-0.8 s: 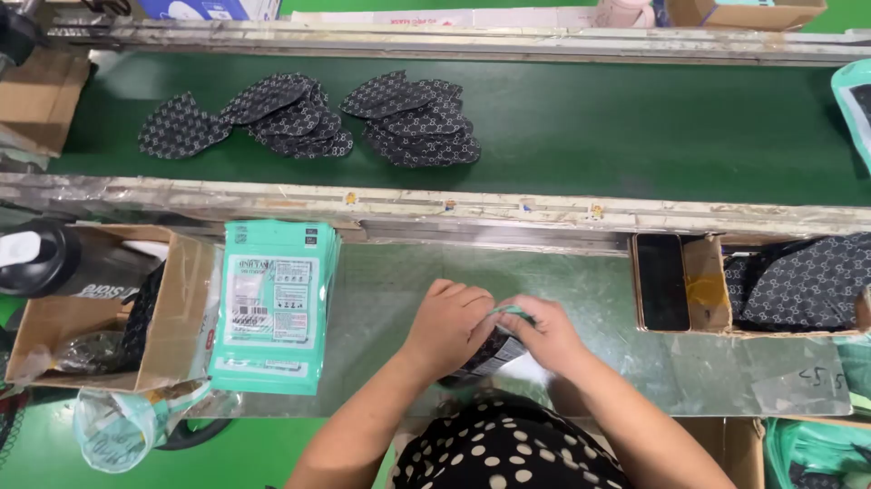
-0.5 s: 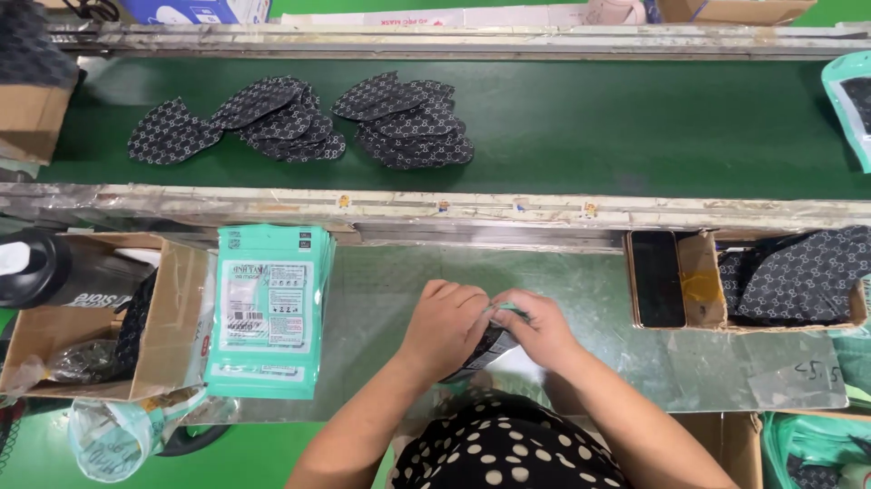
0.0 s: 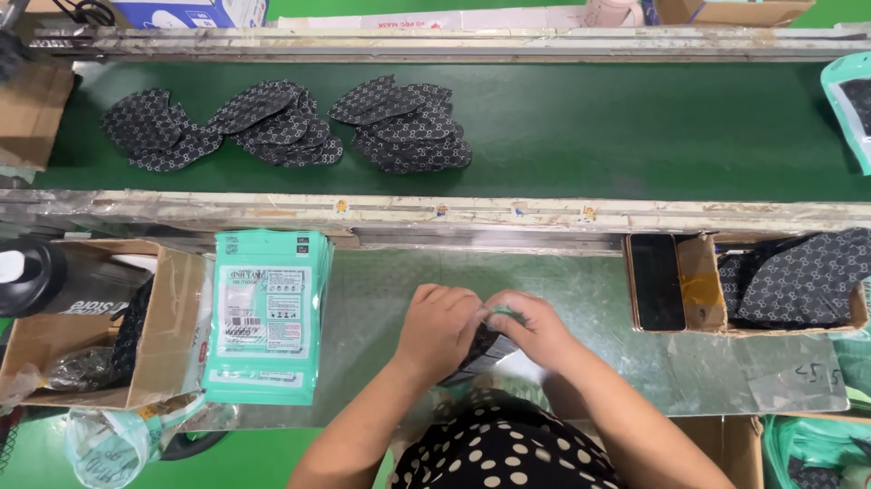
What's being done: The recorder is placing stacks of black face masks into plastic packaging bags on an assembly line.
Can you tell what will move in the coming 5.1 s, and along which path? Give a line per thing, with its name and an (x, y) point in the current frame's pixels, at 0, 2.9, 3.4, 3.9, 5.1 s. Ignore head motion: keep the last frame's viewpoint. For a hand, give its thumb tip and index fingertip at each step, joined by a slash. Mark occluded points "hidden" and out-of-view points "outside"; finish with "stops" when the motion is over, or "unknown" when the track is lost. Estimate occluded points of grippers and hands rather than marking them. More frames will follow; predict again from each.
filled teal mask bag: (482, 348) (862, 90) stops
stack of black patterned masks: (404, 126) (468, 290) (478, 318) (473, 313) (514, 277)
teal plastic packaging bag: (265, 315) hidden hidden hidden (398, 266)
right hand: (492, 322)/(488, 313) (470, 334)/(486, 267) (473, 333)/(467, 300) (480, 326)/(470, 284) (489, 318)/(485, 302)

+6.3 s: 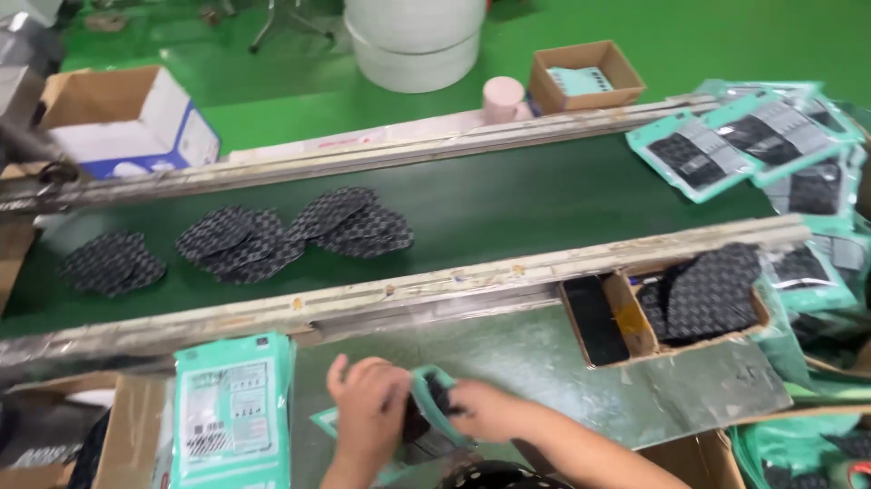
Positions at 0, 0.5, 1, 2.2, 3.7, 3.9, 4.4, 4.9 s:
stack of black patterned masks: (430, 405) (429, 439) (438, 419) (577, 199) stops
teal plastic packaging bag: (408, 424) (435, 428) (447, 400) (610, 193) stops
stack of black patterned masks: (354, 224) (354, 224) (354, 224) (478, 341) (438, 369) (468, 319) (435, 360) (419, 407)
teal plastic packaging bag: (231, 414) (231, 414) (231, 414) (231, 414) (312, 361) (354, 346) (406, 388) (423, 397)
left hand: (403, 377)/(403, 375) (420, 384)/(412, 375) (426, 392)/(423, 381) (452, 382)/(458, 334) (362, 377)/(359, 368) (401, 402)/(405, 393) (392, 361)/(393, 362) (422, 375)/(416, 369)
right hand: (445, 424)/(439, 415) (447, 407)/(441, 372) (447, 397)/(447, 387) (486, 357)/(489, 308) (439, 399)/(428, 356) (458, 351)/(458, 342) (449, 391)/(444, 376) (453, 383)/(451, 354)

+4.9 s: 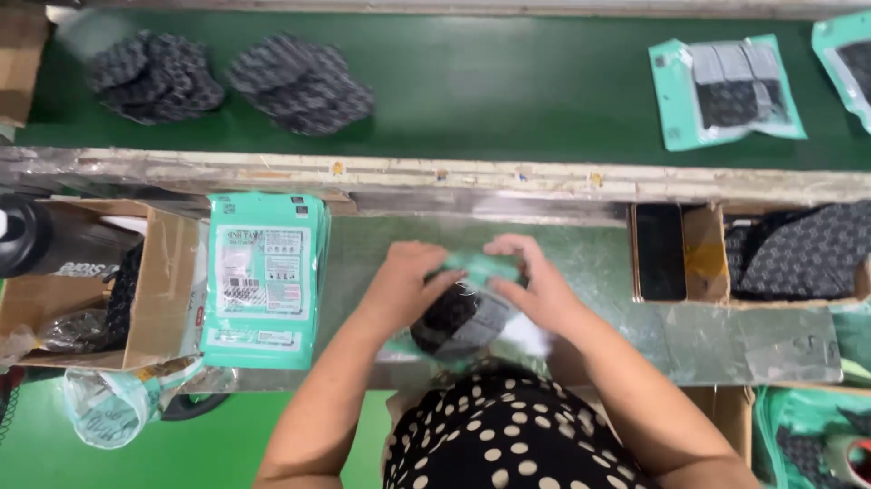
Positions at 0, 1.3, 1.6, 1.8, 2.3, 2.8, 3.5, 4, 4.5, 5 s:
stack of black patterned masks: (457, 315) (699, 90) stops
teal plastic packaging bag: (465, 307) (707, 87) stops
stack of black patterned masks: (299, 84) (299, 84) (299, 84) (299, 84) (457, 128) (475, 285) (499, 279) (513, 245) (483, 269) (431, 290)
teal plastic packaging bag: (263, 278) (263, 278) (263, 278) (263, 278) (263, 278) (263, 278) (246, 277) (382, 234) (428, 288) (435, 285)
right hand: (488, 292)/(492, 262) (549, 260)/(541, 256) (548, 263)/(540, 258) (546, 264)/(538, 262) (540, 255)/(560, 226) (483, 293)/(500, 235) (507, 307)/(495, 286) (495, 277)/(491, 265) (478, 304)/(470, 275) (482, 300)/(475, 285)

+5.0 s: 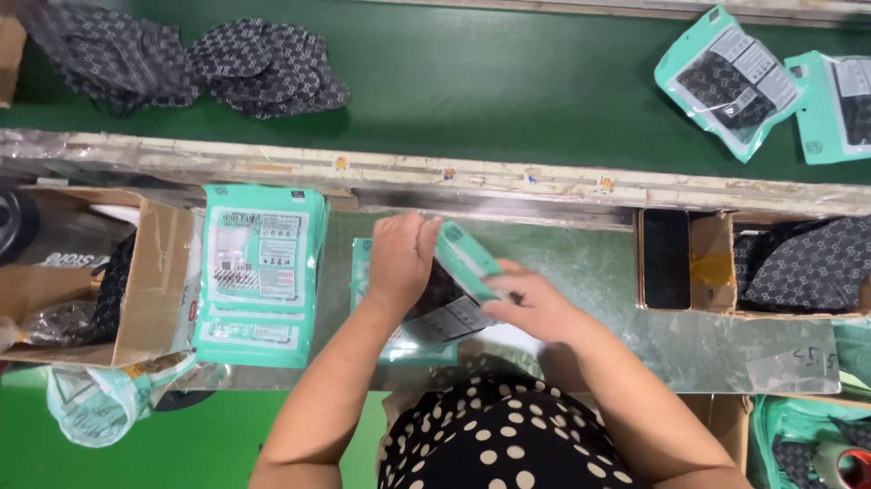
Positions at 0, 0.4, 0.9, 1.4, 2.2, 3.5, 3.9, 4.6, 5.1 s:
stack of black patterned masks: (442, 292) (466, 299) (530, 214) (698, 164) stops
teal plastic packaging bag: (446, 288) (468, 296) (540, 209) (680, 155) stops
stack of black patterned masks: (267, 68) (267, 68) (267, 68) (300, 56) (524, 253) (449, 302) (450, 300) (465, 304) (458, 293)
teal plastic packaging bag: (395, 326) (395, 326) (395, 326) (395, 326) (402, 211) (286, 279) (286, 279) (281, 270) (314, 280)
left hand: (450, 229)/(439, 234) (472, 267)/(463, 262) (395, 184)/(378, 152) (324, 101)/(318, 75) (418, 261)/(412, 234) (433, 313)/(424, 262) (447, 320)/(433, 250) (322, 244)/(328, 228) (309, 239)/(290, 230)
right hand: (487, 294)/(479, 279) (482, 271)/(479, 266) (569, 242)/(560, 239) (457, 336)/(445, 288) (531, 271)/(533, 260) (491, 328)/(493, 264) (484, 318)/(512, 239) (486, 300)/(480, 276) (489, 305)/(480, 285)

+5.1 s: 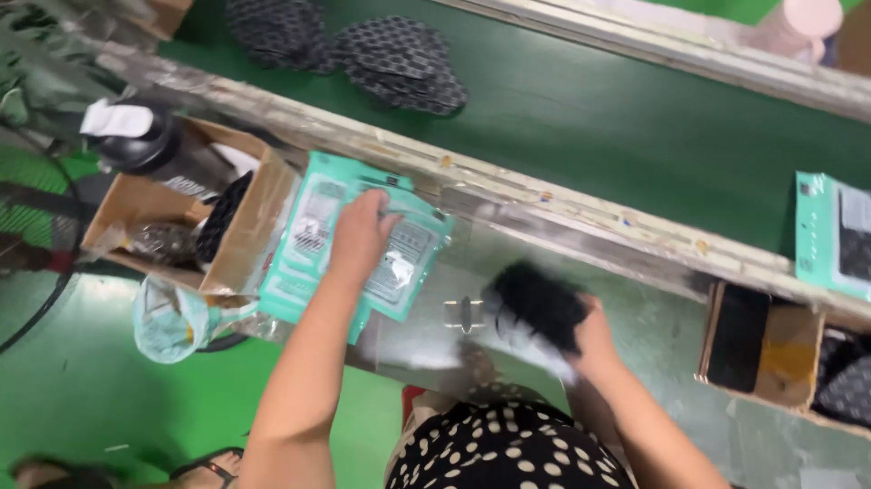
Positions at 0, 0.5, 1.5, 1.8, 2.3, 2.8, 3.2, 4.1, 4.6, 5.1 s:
stack of black patterned masks: (539, 304) (602, 291) (547, 345) (566, 351) (670, 234) outside outside outside outside hidden
teal plastic packaging bag: (401, 255) (485, 266) (535, 335) (547, 345) (662, 233) outside stops
stack of black patterned masks: (399, 64) (399, 64) (399, 64) (399, 64) (399, 64) (576, 194) (576, 307) (574, 316) (598, 274) (609, 267)
teal plastic packaging bag: (313, 234) (313, 234) (313, 234) (313, 234) (313, 234) (313, 234) (313, 234) (347, 245) (461, 243) (463, 235)
left hand: (402, 217)/(388, 204) (511, 307)/(537, 301) (546, 300)/(535, 286) (555, 311)/(550, 308) (506, 164)/(503, 112) (525, 228)/(556, 212) (535, 342)/(546, 257) (381, 195)/(370, 187) (496, 296)/(504, 288) (499, 291)/(498, 283)
right hand: (549, 326)/(546, 304) (551, 305)/(551, 284) (559, 324)/(564, 304) (560, 319)/(557, 309) (655, 288)/(645, 280) (616, 306)/(657, 265) (557, 345)/(613, 276) (571, 337)/(571, 309) (581, 301)/(587, 278) (581, 297)/(585, 272)

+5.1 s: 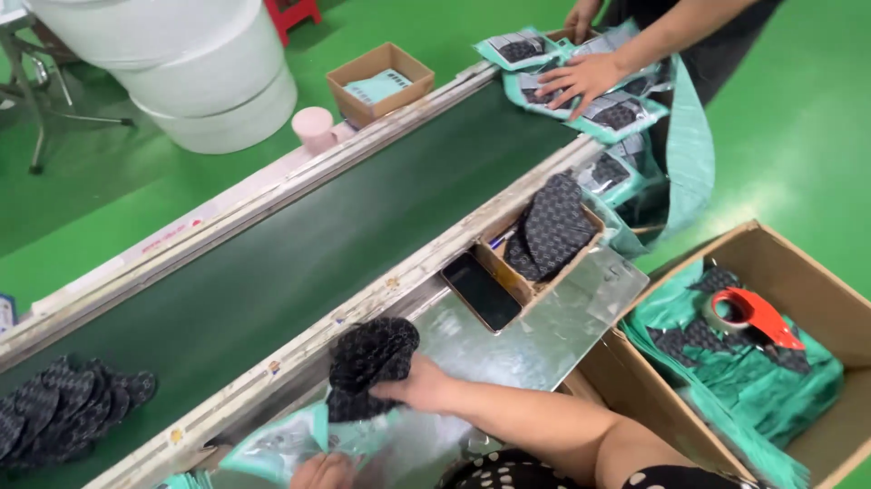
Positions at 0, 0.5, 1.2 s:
stack of black patterned masks: (370, 364) (363, 429) (362, 464)
teal plastic packaging bag: (302, 441) (333, 459) (359, 449)
left hand: (352, 454)/(343, 451) (308, 442)/(299, 440) (340, 435)/(329, 428)
right hand: (374, 403)/(363, 383) (373, 460)/(359, 444) (380, 446)/(369, 429)

